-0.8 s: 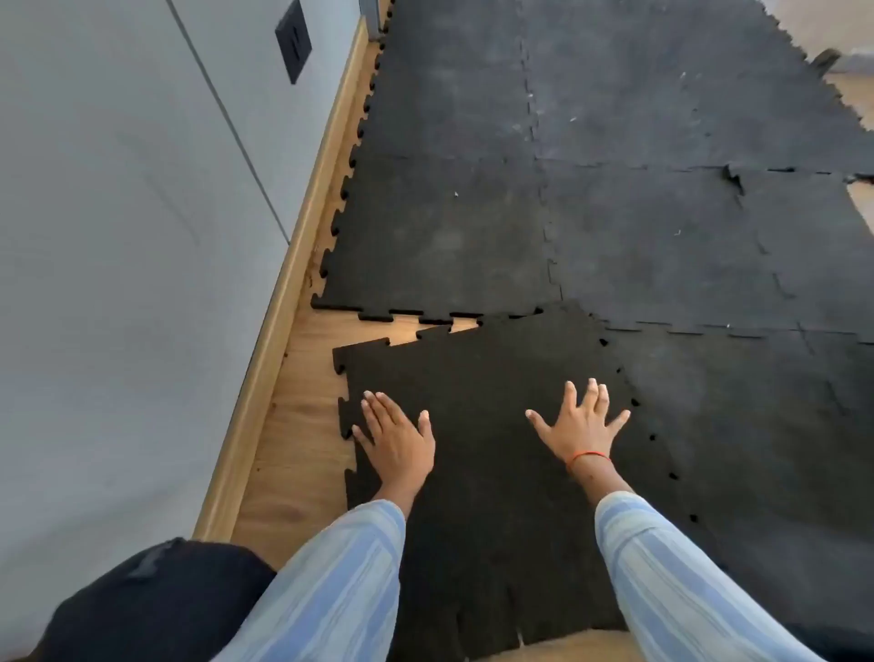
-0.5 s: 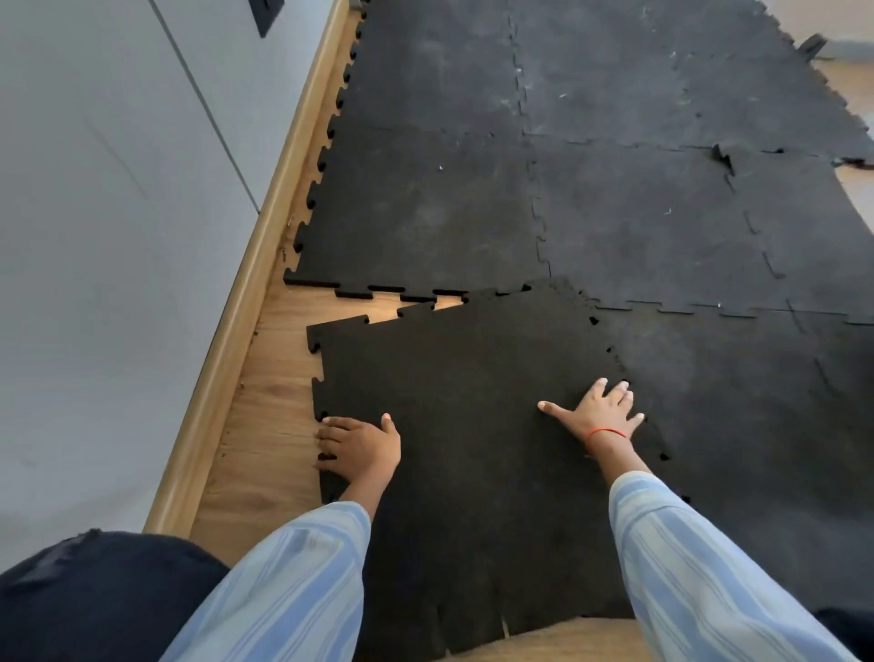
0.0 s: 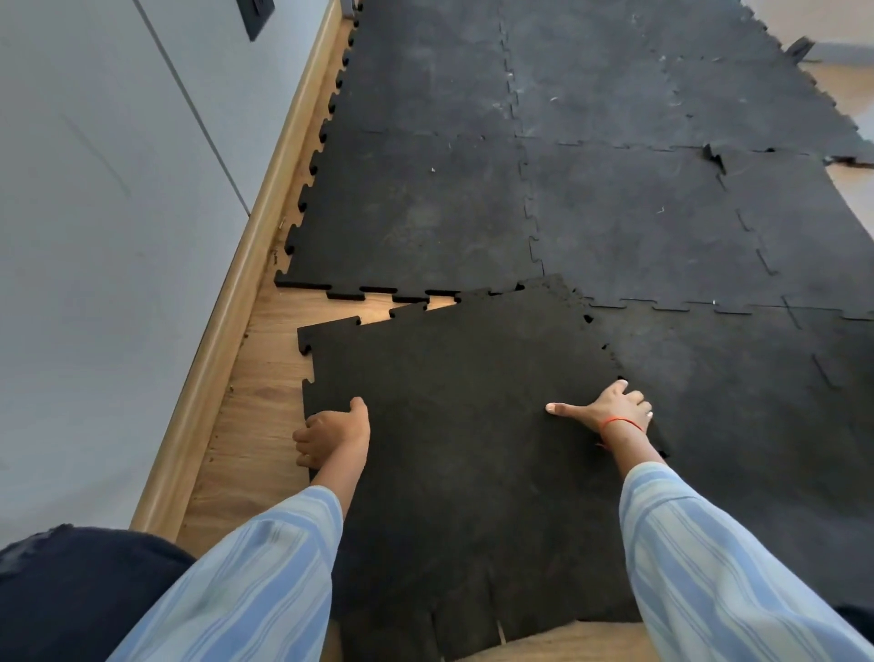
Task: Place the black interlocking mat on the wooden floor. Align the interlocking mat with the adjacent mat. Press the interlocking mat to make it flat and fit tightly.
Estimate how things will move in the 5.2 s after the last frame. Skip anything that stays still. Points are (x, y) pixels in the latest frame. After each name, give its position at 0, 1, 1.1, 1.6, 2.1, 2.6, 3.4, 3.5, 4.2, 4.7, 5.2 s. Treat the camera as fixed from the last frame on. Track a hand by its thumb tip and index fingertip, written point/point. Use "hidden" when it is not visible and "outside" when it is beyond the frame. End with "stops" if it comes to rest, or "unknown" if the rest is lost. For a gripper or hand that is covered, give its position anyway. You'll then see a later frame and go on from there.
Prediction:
black interlocking mat: (467, 442) (423, 437) (410, 429) (405, 422) (403, 406) (402, 410) (402, 413) (402, 414) (400, 416) (399, 415) (392, 424)
left hand: (352, 404)/(319, 431) (279, 328)/(254, 356) (271, 322)/(241, 355) (361, 356)/(325, 310) (341, 339)/(308, 266) (340, 346)/(309, 273) (341, 352)/(324, 283) (344, 350)/(326, 282) (432, 375)/(432, 310) (448, 373)/(446, 309) (460, 383)/(440, 333)
right hand: (546, 407)/(629, 383) (537, 380)/(596, 410) (526, 381)/(579, 409) (445, 395)/(485, 350) (427, 343)/(458, 271) (423, 346)/(457, 277) (418, 358)/(431, 296) (415, 357)/(428, 295) (462, 363)/(504, 299) (477, 353)/(520, 300) (499, 357)/(537, 325)

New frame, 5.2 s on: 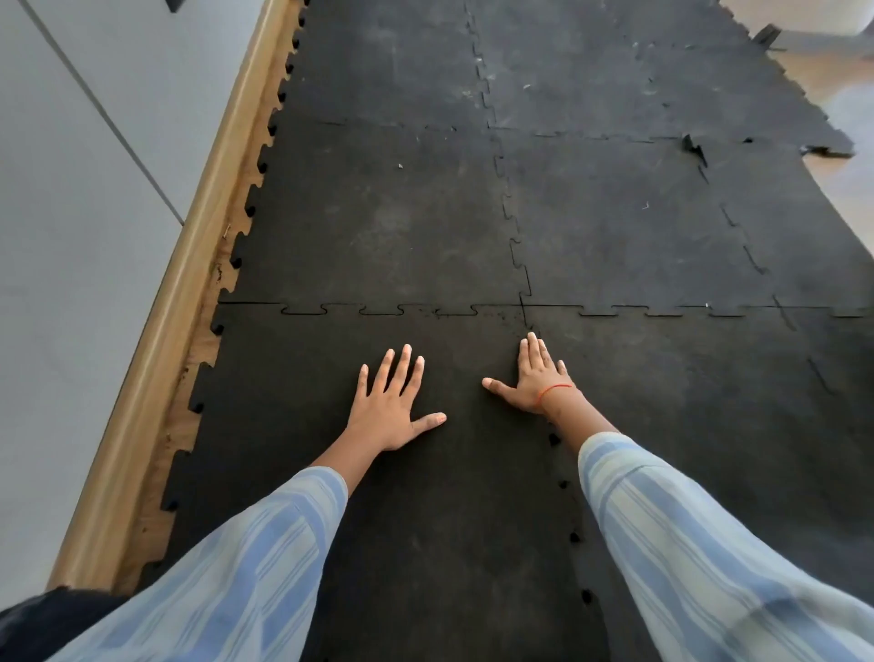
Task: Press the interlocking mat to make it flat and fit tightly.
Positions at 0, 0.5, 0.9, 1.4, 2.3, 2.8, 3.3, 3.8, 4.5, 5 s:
left hand: (444, 414)/(418, 355) (452, 483)/(426, 381) (458, 513)/(430, 409) (461, 524)/(431, 420) (460, 523)/(430, 420) (483, 480)/(444, 408) (506, 446)/(497, 392) (509, 416)/(513, 375) (491, 361)/(497, 331) (437, 348)/(432, 312)
right hand: (485, 380)/(526, 340) (510, 446)/(546, 409) (516, 490)/(558, 452) (520, 510)/(572, 482) (515, 560)/(555, 524) (515, 546)/(559, 508) (515, 493)/(543, 461) (514, 462)/(541, 431) (516, 359)/(529, 332) (483, 332)/(497, 307)

